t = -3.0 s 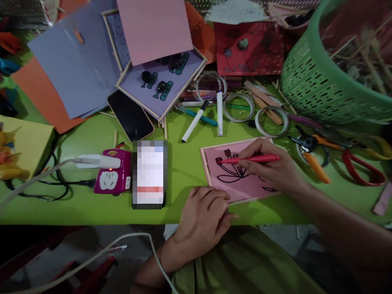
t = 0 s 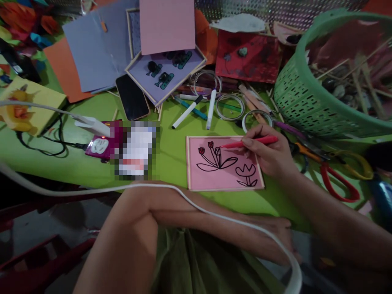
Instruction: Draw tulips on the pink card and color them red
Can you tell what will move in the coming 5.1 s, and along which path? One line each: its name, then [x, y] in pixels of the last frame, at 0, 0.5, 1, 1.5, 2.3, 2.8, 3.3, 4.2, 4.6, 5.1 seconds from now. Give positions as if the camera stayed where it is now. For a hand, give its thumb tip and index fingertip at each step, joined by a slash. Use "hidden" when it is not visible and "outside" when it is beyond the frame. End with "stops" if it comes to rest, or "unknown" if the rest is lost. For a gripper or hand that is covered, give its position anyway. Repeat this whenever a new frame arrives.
red marker: [251, 143] [246, 144] [273, 143] [251, 145] [249, 146] stops
left hand: [283, 245]/[275, 255] [295, 249]/[282, 261] [262, 149]/[259, 144] [189, 147]/[193, 136] stops
right hand: [240, 138]/[246, 142] [234, 140]/[242, 144] [244, 143]/[246, 149] [240, 143]/[247, 145] [237, 144]/[244, 146] stops

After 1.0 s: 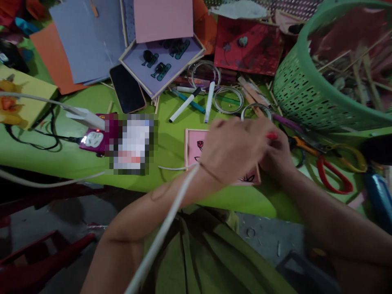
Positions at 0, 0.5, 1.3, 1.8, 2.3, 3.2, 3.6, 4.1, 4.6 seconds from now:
red marker: [271, 136] [249, 139] [247, 140] stops
left hand: [260, 143]/[257, 138] [186, 142]/[191, 131] stops
right hand: [241, 137]/[244, 143] [238, 136]/[245, 139] [234, 138]/[241, 141] stops

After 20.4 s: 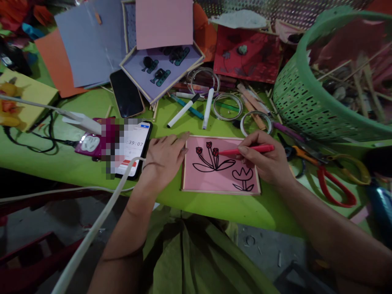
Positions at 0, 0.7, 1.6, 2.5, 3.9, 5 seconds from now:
red marker: [247, 150] [239, 146] stops
right hand: [233, 147]/[243, 151] [228, 142]/[236, 146] stops

